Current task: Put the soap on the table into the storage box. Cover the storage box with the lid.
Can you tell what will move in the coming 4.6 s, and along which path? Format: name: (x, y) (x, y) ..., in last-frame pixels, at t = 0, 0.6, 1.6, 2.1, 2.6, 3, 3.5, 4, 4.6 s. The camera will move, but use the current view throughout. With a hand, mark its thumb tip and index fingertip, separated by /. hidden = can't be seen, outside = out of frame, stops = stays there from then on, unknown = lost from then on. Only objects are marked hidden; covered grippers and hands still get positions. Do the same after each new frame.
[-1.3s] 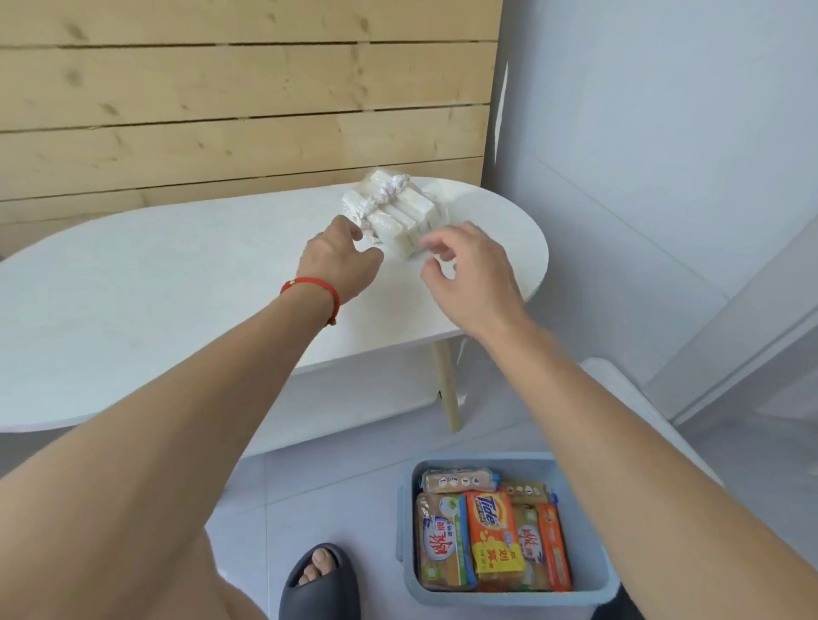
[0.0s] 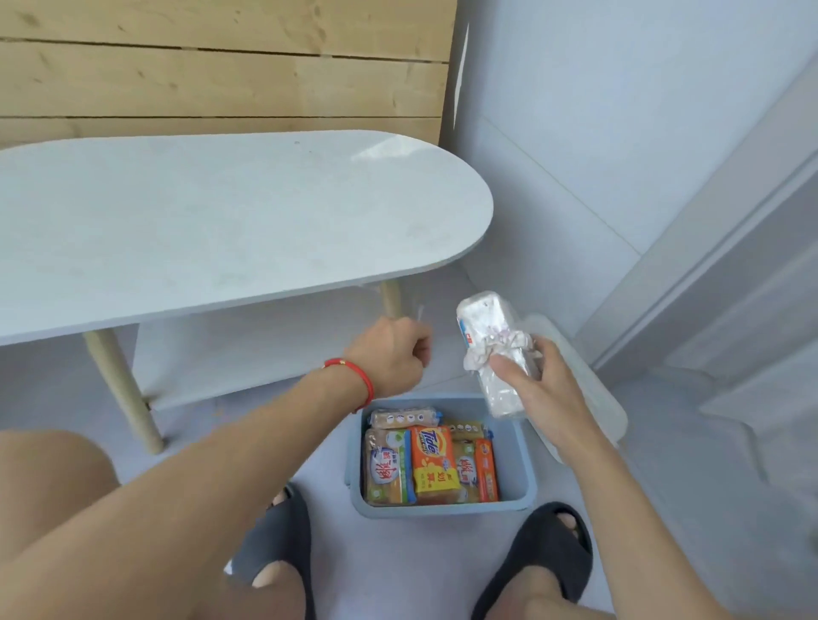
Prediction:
tied bundle of white soap bars: (496, 352) (475, 448) (483, 453) hidden hidden hidden hidden hidden hidden
white plastic lid with gray handle: (582, 387) (582, 387) (538, 375) (445, 443) (445, 449) (438, 448) stops
left hand: (403, 359)/(421, 364) (391, 452)/(396, 413) (408, 411)/(402, 409) (368, 438)/(347, 426) (436, 481)/(455, 430) (450, 496)/(459, 439) (414, 445)/(414, 407) (381, 435)/(357, 454) (355, 445)/(352, 441)
right hand: (494, 357)/(515, 333) (483, 434)/(504, 424) (569, 412)/(578, 404) (522, 456)/(513, 455) (514, 440)/(513, 435) (519, 440)/(526, 441) (489, 451)/(523, 431) (451, 452)/(505, 429) (483, 473)/(502, 443)

